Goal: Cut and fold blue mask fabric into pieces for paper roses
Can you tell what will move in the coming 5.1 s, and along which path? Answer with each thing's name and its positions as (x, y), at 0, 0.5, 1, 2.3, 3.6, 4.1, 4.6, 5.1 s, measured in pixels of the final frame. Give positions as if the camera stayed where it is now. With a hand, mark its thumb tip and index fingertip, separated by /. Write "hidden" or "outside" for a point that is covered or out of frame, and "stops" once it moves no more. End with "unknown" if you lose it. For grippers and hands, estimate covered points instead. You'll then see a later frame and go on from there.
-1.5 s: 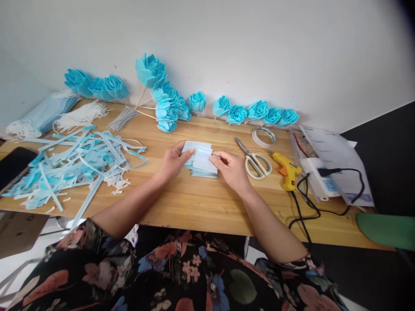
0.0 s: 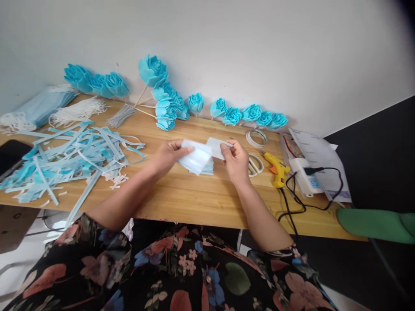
stack of white and blue mask pieces: (195, 157) (179, 135) (183, 140) (186, 141) (205, 177) (204, 180) (204, 181) (207, 188)
folded mask fabric piece: (217, 148) (204, 158) (199, 160) hidden hidden hidden hidden hidden
folded mask fabric piece: hidden hidden hidden (214, 144) (201, 155) (206, 153) (219, 140) (202, 157)
left hand: (196, 149)/(196, 150) (178, 130)/(178, 131) (184, 134)/(184, 136) (187, 136)/(186, 138) (208, 175)/(209, 179) (204, 180)/(203, 182) (204, 181)/(204, 181) (208, 186)/(215, 187)
right hand: (220, 146)/(220, 146) (205, 157)/(206, 145) (203, 162)/(201, 148) (220, 145)/(219, 149) (206, 155)/(203, 157) (219, 161)/(208, 154) (228, 142)/(229, 147) (209, 154)/(211, 159)

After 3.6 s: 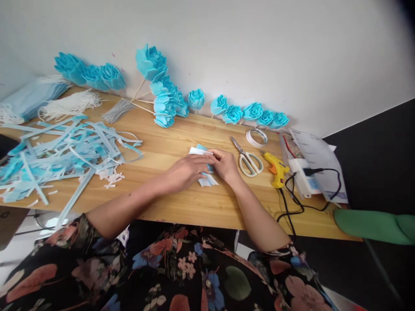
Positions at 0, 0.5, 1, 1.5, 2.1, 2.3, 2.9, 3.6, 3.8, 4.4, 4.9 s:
stack of white and blue mask pieces: (205, 176) (203, 179) (203, 180) (207, 188) (208, 193) (208, 183) (202, 183) (205, 186) (198, 173) (194, 182) (180, 135)
folded mask fabric piece: (201, 153) (205, 152) (219, 139) (201, 155) (201, 154) (200, 154) (198, 156) (199, 158) (202, 156) (202, 156) hidden
left hand: (208, 175)/(209, 178) (204, 179)/(202, 181) (203, 180)/(203, 180) (207, 185)/(215, 187) (210, 190)/(214, 193) (208, 181)/(210, 184) (205, 182)/(204, 183) (206, 182)/(207, 186) (199, 169)/(202, 171) (198, 178)/(194, 181) (179, 128)/(182, 128)
right hand: (206, 154)/(203, 155) (219, 159)/(208, 152) (229, 140)/(229, 146) (209, 153)/(211, 157) (208, 153)/(211, 158) (208, 155)/(210, 159) (206, 153)/(204, 150) (200, 153)/(199, 154) (201, 152)/(200, 152) (204, 154)/(201, 149) (202, 164)/(198, 157)

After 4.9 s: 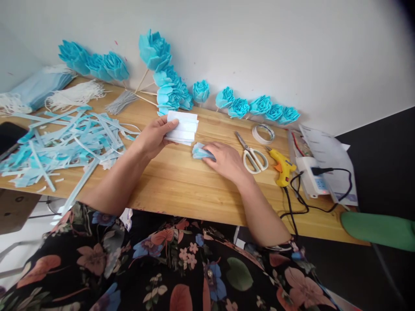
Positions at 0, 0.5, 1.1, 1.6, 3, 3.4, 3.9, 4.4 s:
stack of white and blue mask pieces: (182, 128) (185, 129) (196, 140) (182, 125) (191, 135) (195, 141) (187, 132) (205, 156)
folded mask fabric piece: hidden hidden (199, 147) (213, 137) hidden hidden hidden hidden
folded mask fabric piece: hidden hidden hidden hidden hidden (199, 141) (205, 138) (206, 131)
left hand: (181, 120)/(185, 121) (184, 123)/(186, 125) (199, 138)/(200, 138) (182, 120)/(183, 120) (192, 128)/(192, 131) (198, 135)/(199, 137) (187, 124)/(188, 126) (202, 151)/(206, 155)
right hand: (205, 158)/(200, 152) (195, 163)/(193, 157) (203, 144)/(213, 153) (217, 136)/(216, 131) (215, 138)/(208, 138) (205, 143)/(214, 152) (212, 139)/(216, 147) (216, 137)/(218, 144)

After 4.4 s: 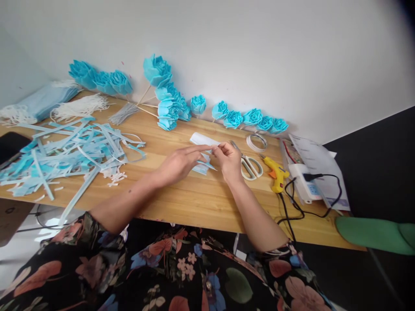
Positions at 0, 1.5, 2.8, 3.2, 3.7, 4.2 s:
stack of white and blue mask pieces: (203, 163) (173, 127) (196, 151) (182, 135) stops
folded mask fabric piece: (204, 140) (197, 157) hidden hidden hidden hidden
folded mask fabric piece: hidden hidden (199, 156) (210, 146) (199, 155) (197, 157)
left hand: (200, 159)/(204, 163) (171, 122)/(172, 125) (196, 146)/(195, 149) (181, 128)/(183, 131) stops
right hand: (212, 146)/(214, 152) (208, 158)/(204, 148) (204, 151)/(209, 159) (216, 142)/(216, 146) (206, 152)/(205, 154) (202, 156)/(198, 158)

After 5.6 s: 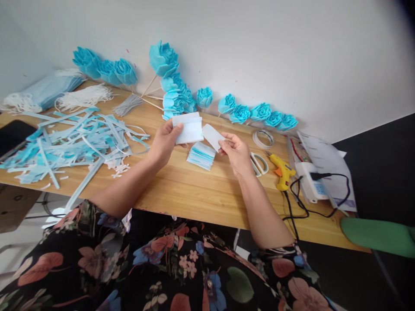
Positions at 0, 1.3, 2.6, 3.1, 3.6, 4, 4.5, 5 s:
stack of white and blue mask pieces: (188, 129) (202, 146) (187, 128) (188, 128) (187, 128) (200, 149) (207, 154) (200, 145)
folded mask fabric piece: hidden (204, 148) (211, 142) (217, 137) (219, 136) (219, 135) (223, 133) (238, 126)
left hand: (188, 122)/(189, 124) (204, 142)/(201, 142) (186, 123)/(187, 123) (187, 124)/(189, 125) (184, 125)/(186, 126) (198, 141)/(202, 142) (204, 148)/(206, 148) (199, 138)/(201, 140)
right hand: (218, 141)/(219, 136) (208, 146)/(217, 155) (216, 140)/(218, 146) (221, 138)/(222, 143) (225, 137)/(226, 141) (226, 136)/(225, 143) (231, 133)/(228, 140) (246, 129)/(242, 130)

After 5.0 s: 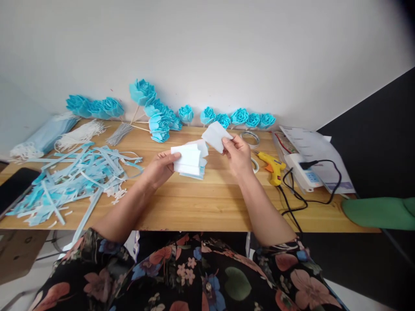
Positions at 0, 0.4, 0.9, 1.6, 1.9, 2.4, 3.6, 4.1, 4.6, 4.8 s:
stack of white and blue mask pieces: (186, 160) (182, 152) (181, 159) (197, 170) (192, 157) (191, 162) (198, 170) (196, 171) (198, 172) (200, 173)
folded mask fabric piece: (217, 136) (214, 158) (209, 158) (203, 158) (222, 149) (207, 157) (201, 154) (198, 159) stops
left hand: (184, 155)/(187, 154) (177, 147)/(183, 145) (178, 153)/(183, 155) (192, 167)/(196, 169) (187, 158)/(192, 159) (189, 165)/(199, 160) (195, 165)/(197, 172) (193, 168)/(196, 173) (195, 170)/(201, 172) (196, 171)/(202, 173)
right hand: (223, 138)/(222, 139) (218, 149)/(215, 151) (213, 150)/(213, 157) (212, 152)/(209, 157) (229, 137)/(223, 139) (210, 147)/(206, 149) (206, 149)/(206, 141) (201, 159)/(200, 159) (202, 156)/(205, 159) (203, 154)/(205, 158)

